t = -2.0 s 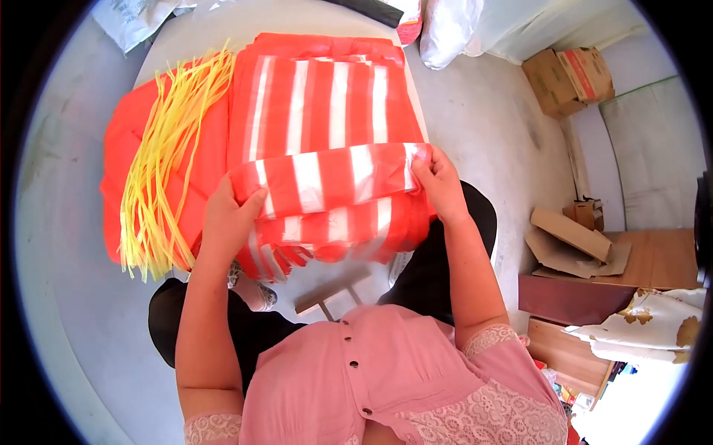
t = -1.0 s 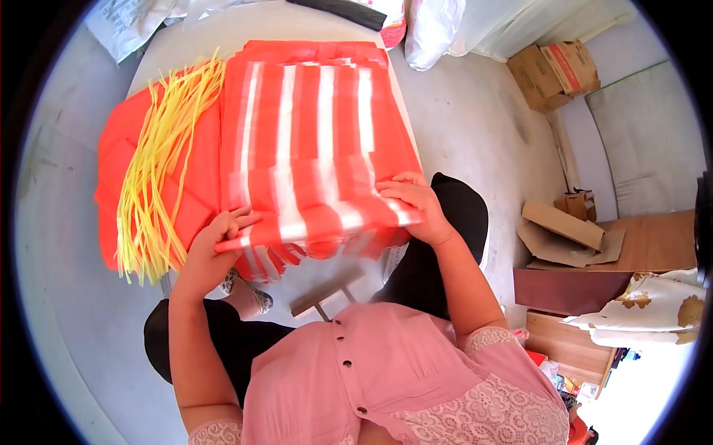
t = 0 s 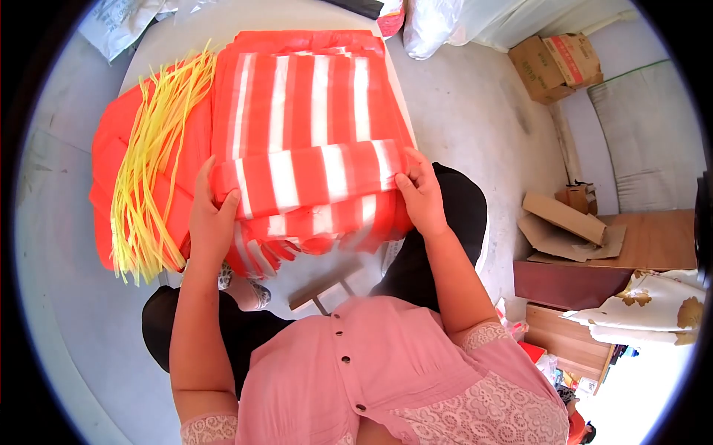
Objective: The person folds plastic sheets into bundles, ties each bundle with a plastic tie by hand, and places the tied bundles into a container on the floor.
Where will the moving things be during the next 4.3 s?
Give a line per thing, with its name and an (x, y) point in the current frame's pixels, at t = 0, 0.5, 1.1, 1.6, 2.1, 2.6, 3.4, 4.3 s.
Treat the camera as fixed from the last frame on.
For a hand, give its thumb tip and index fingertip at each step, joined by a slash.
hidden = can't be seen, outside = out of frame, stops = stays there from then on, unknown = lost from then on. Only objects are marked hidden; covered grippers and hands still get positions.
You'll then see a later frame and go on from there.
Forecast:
red and white striped plastic sheet bundle: (311, 177) (313, 177) (300, 178) (313, 177) (312, 153) (283, 171) (283, 162) (282, 157)
left hand: (231, 192)/(214, 159) (230, 185)/(217, 162) (202, 184)/(210, 175) (270, 212)/(277, 177) (250, 199)/(250, 176) (251, 209)/(240, 165) (268, 216)/(261, 154) (255, 209)/(269, 169)
right hand: (395, 178)/(404, 150) (402, 184)/(407, 160) (394, 180)/(402, 159) (375, 195)/(359, 163) (413, 121)/(409, 100) (315, 198)/(307, 183) (289, 233)/(279, 222) (300, 165)/(310, 160)

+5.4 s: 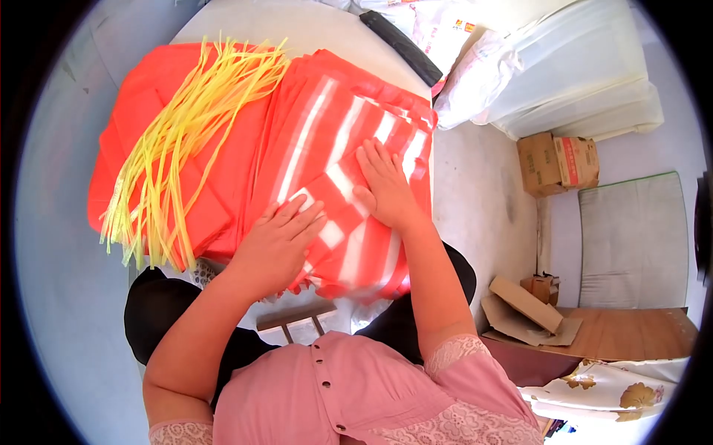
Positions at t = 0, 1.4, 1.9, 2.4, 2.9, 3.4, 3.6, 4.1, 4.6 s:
red and white striped plastic sheet bundle: (338, 204) (314, 214) (312, 232) (320, 240) (328, 216) (347, 226) stops
yellow plastic tie: hidden hidden (286, 167) (274, 155) (272, 179) (377, 223) (379, 226) (366, 201) (348, 204)
left hand: (302, 252)/(320, 219) (215, 208)/(204, 200) (250, 206)/(280, 226) (288, 186)/(308, 184) (295, 189)/(299, 188) (307, 203)/(304, 205) (316, 215)/(314, 212) (342, 216)/(343, 208) (340, 212)/(349, 189)
right hand: (352, 190)/(361, 152) (319, 222)/(357, 167) (321, 216)/(328, 179) (330, 234)/(338, 188) (342, 207)/(365, 167) (404, 226)/(403, 229) (426, 213)/(407, 217) (389, 199)/(375, 182) (341, 213)/(334, 207)

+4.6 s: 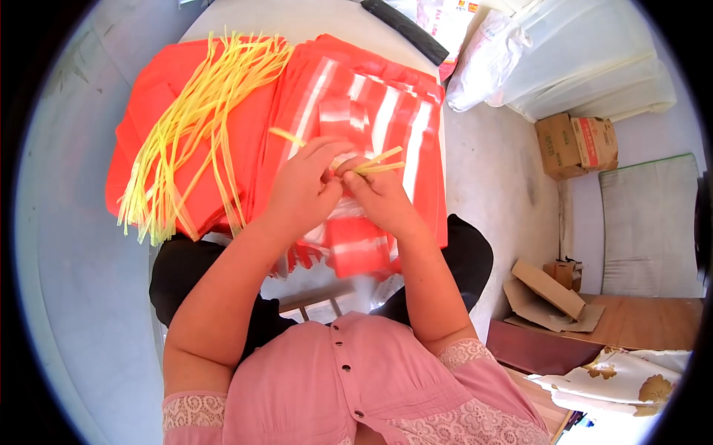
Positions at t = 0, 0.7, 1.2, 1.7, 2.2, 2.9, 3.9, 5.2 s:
red and white striped plastic sheet bundle: (351, 195) (351, 195) (351, 195) (351, 195) (351, 195) (351, 195) (351, 195) (309, 200)
yellow plastic tie: (350, 169) (355, 177) (356, 170) (350, 176) (343, 175) (344, 175) (343, 176) (313, 189)
left hand: (341, 175)/(349, 153) (346, 181)/(343, 178) (343, 170)/(340, 167) (328, 171)/(311, 169) (326, 167)/(315, 167) (334, 180)/(337, 170) (335, 181)/(330, 182) (310, 184)/(315, 183)
right hand: (344, 178)/(337, 174) (365, 181)/(359, 170) (364, 169)/(359, 170) (378, 177)/(375, 170) (353, 164)/(354, 182) (341, 176)/(341, 181) (349, 183)/(345, 166) (369, 188)/(366, 154)

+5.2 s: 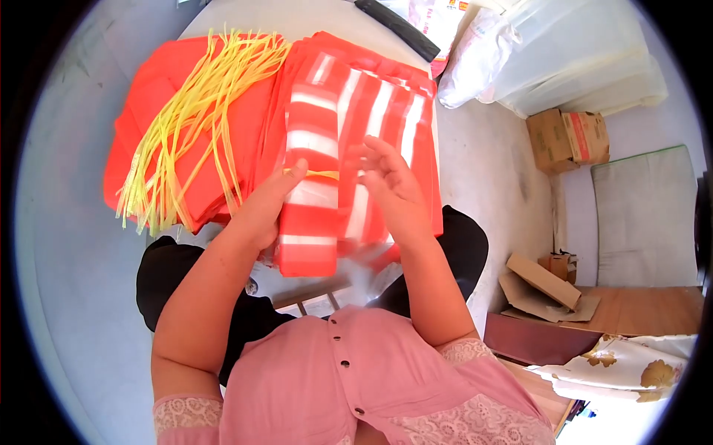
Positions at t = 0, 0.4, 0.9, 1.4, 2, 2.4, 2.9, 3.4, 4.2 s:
red and white striped plastic sheet bundle: (311, 181) (337, 192) (356, 192) (357, 195) (361, 203) (360, 202) (358, 201) (355, 196) (376, 220)
yellow plastic tie: (313, 174) (341, 191) (367, 183) (367, 188) (369, 194) (369, 192) (367, 183) (366, 175) (403, 220)
left hand: (311, 167)/(315, 168) (337, 190)/(337, 183) (354, 209)/(352, 197) (349, 213)/(349, 197) (348, 215)/(347, 200) (348, 213)/(348, 200) (349, 212)/(350, 200) (348, 210)/(351, 199) (388, 211)/(392, 212)
right hand: (369, 169)/(364, 139) (362, 181)/(383, 152) (388, 183)/(405, 159) (365, 162)/(354, 159) (349, 159)/(367, 163) (351, 153)/(359, 150) (361, 186)/(354, 163) (390, 207)/(386, 176) (411, 245)/(413, 209)

